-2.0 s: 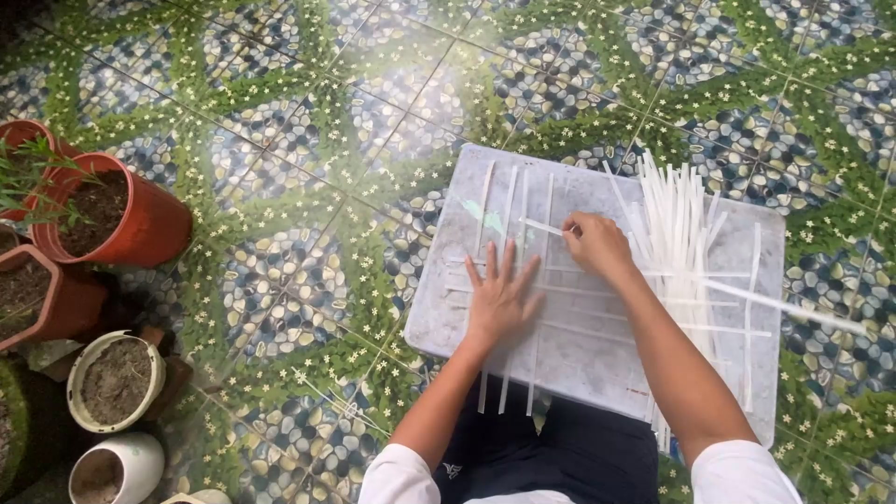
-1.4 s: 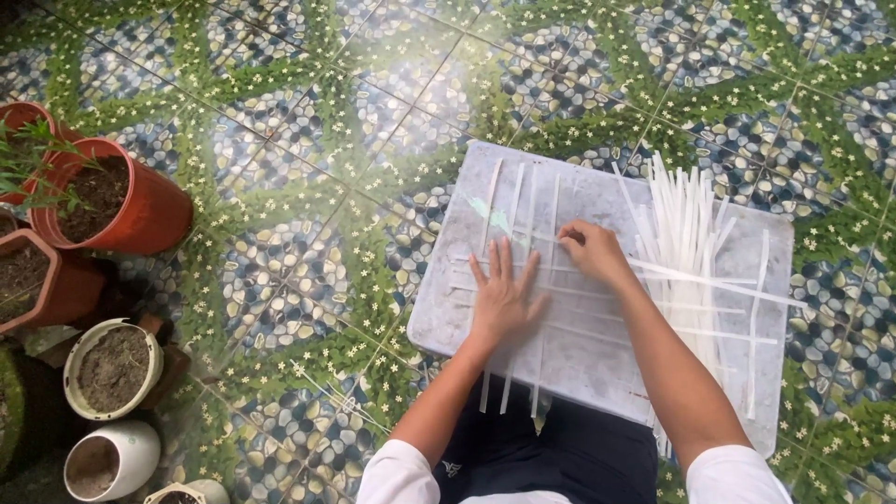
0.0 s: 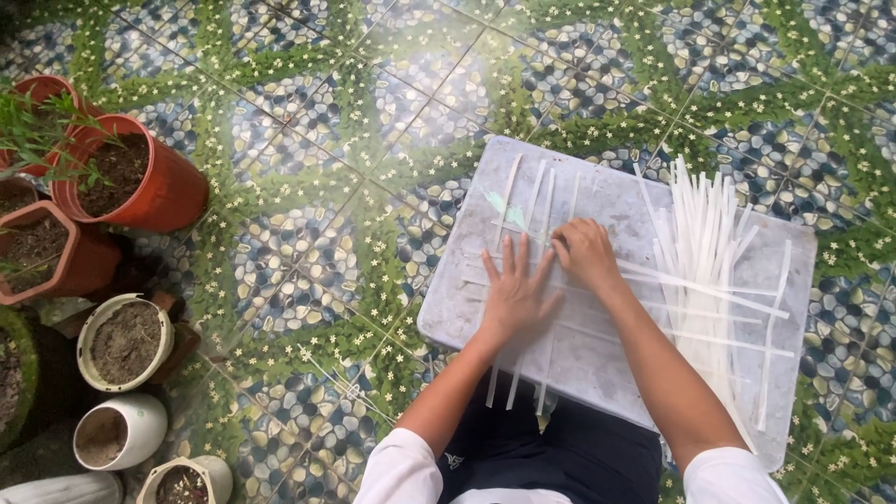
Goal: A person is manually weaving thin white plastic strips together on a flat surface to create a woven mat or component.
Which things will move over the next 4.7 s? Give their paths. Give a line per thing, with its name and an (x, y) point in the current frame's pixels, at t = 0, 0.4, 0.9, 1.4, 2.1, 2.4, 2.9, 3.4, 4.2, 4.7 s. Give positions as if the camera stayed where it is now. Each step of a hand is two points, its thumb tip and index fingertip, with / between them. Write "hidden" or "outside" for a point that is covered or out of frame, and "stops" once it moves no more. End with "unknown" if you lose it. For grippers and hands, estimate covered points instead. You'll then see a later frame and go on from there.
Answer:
long white plastic strip: (644, 272) (638, 270) (636, 270) (635, 268) (632, 270) (632, 268) (627, 264) (622, 264) stops
right hand: (554, 243)/(556, 239) (554, 244)/(553, 240) (553, 241)/(549, 235) (545, 239)/(547, 234) (537, 233)/(526, 226) (533, 235)/(522, 224) (531, 240)/(520, 218) (535, 245)/(524, 225) (541, 244)/(534, 225) (578, 254)/(575, 249)

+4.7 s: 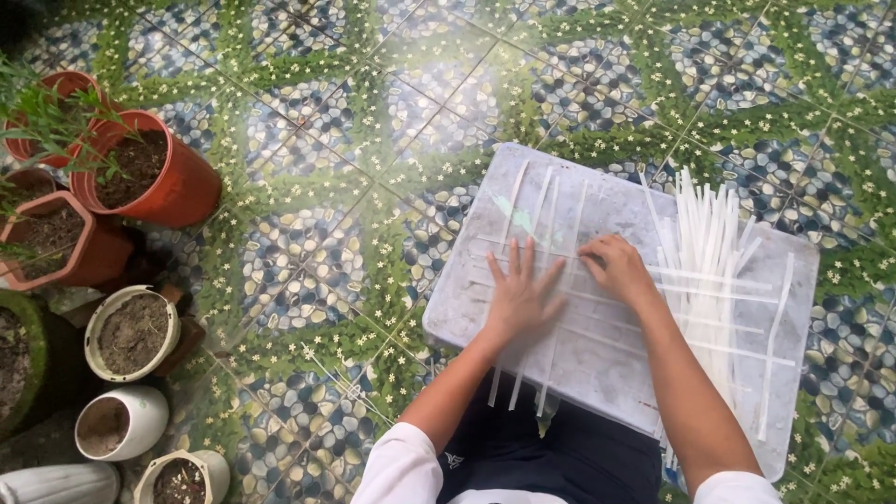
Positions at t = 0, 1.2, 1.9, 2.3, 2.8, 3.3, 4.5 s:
right hand: (583, 259)/(579, 254) (585, 279)/(583, 275) (584, 261)/(583, 255) (598, 260)/(598, 245) (685, 272)/(686, 259) (713, 273)/(726, 267) outside

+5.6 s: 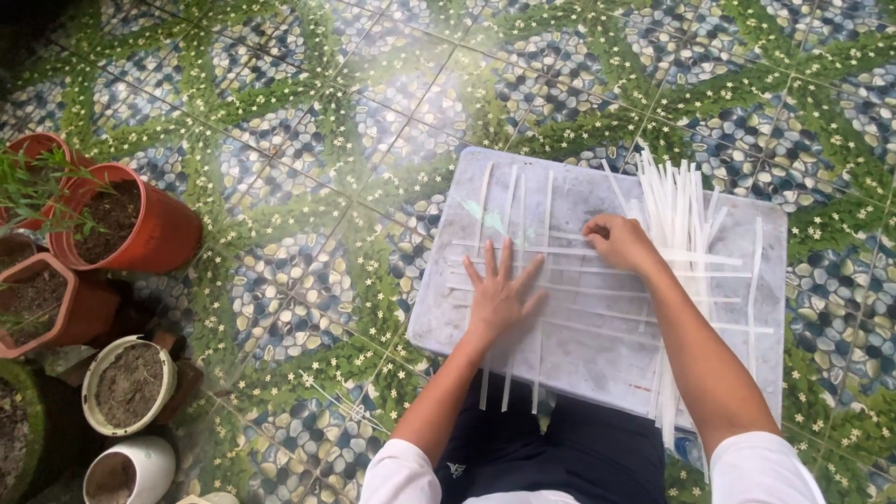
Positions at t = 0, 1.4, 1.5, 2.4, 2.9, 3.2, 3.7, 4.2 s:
thin white plastic strip: (633, 245) (622, 242) (621, 242) (599, 231) (591, 231) (587, 235) stops
right hand: (590, 240)/(584, 237) (563, 226)/(564, 224) (565, 225)/(565, 224) (550, 223)/(545, 214) (520, 215)/(522, 213) (514, 216)/(516, 213) (516, 219)/(515, 211) (512, 224)/(510, 213)

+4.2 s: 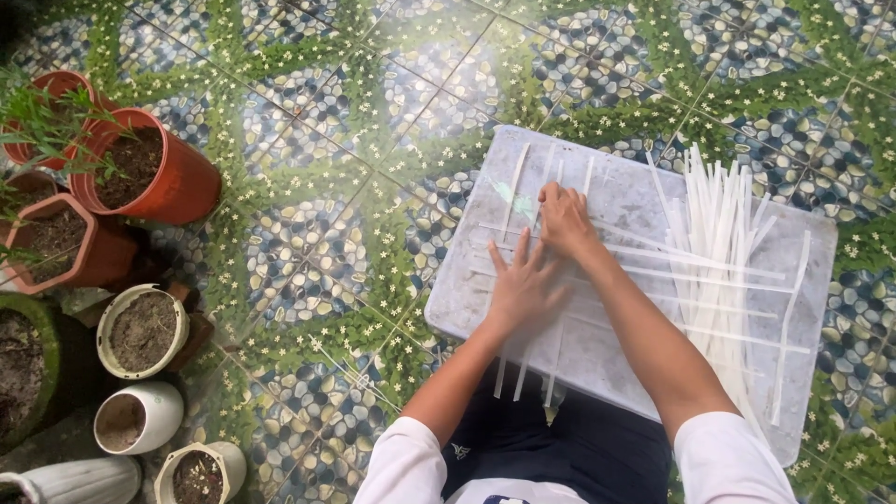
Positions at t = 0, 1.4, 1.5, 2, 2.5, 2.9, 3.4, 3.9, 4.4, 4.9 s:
thin white plastic strip: (616, 231) (598, 223) (598, 223) (585, 228) (583, 227) stops
right hand: (544, 211)/(543, 200) (512, 211)/(517, 209) (509, 208)/(513, 207) (496, 205)/(500, 202) (492, 206)/(496, 201) (498, 210)/(499, 208) (506, 218)/(499, 210) (575, 230)/(567, 224) (595, 216)/(587, 212) (581, 240)/(577, 233)

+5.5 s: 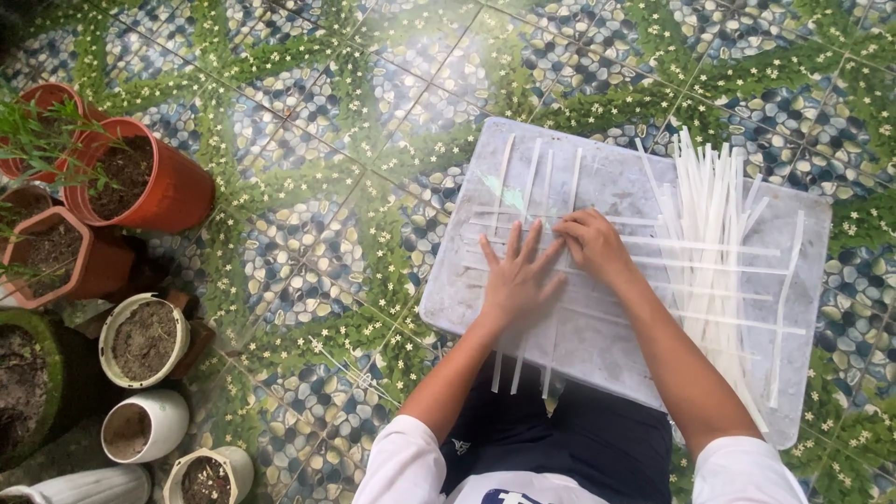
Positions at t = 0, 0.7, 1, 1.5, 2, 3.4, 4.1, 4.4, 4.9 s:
thin white plastic strip: (566, 217) (566, 215) (565, 217) (564, 217) (520, 224) stops
long white plastic strip: hidden hidden hidden hidden hidden (835, 262) (843, 279) (772, 278) (748, 290)
left hand: (566, 275)/(564, 240) (564, 276)/(564, 240) (565, 276)/(565, 240) (566, 277)/(566, 240) (570, 274)/(566, 236) (570, 275)/(568, 233) (538, 282)/(534, 240) stops
right hand: (562, 231)/(555, 231) (562, 221)/(558, 216) (564, 220)/(557, 217) (569, 221)/(561, 217) (698, 224)/(714, 212) (864, 215)/(865, 211) (747, 201)/(740, 194) (671, 224)/(668, 217) (648, 241)/(646, 236)

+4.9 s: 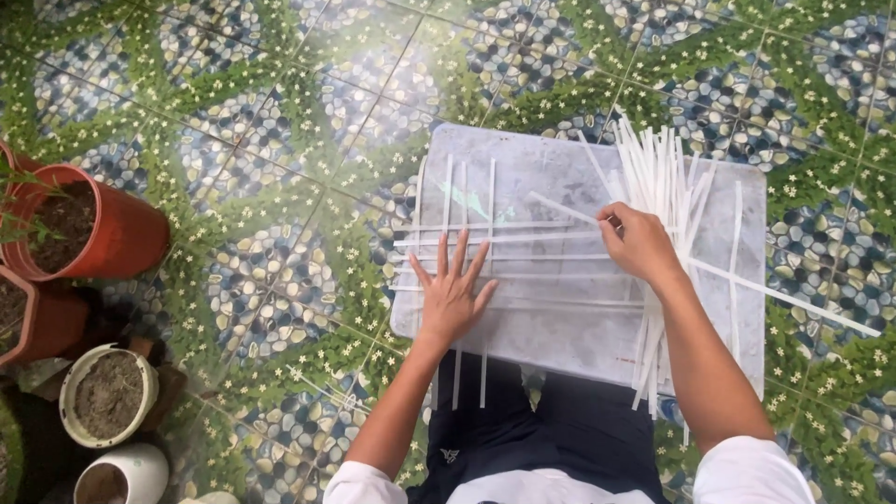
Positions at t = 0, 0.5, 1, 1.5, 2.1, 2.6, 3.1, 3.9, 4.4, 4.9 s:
long white plastic strip: (699, 265) (702, 274) (680, 323) (634, 320) (679, 263) (676, 250) (681, 236) (722, 255) (841, 218) (805, 284)
left hand: (497, 280)/(490, 242) (492, 257)/(473, 221) stops
right hand: (602, 229)/(600, 224) (611, 235)/(610, 231) (579, 269)/(577, 262) (547, 275)/(546, 268) (556, 231)/(559, 230) (559, 223)/(559, 221) (635, 185)/(634, 176) (727, 203)/(732, 199) (871, 146)/(870, 137) (722, 190)/(713, 179)

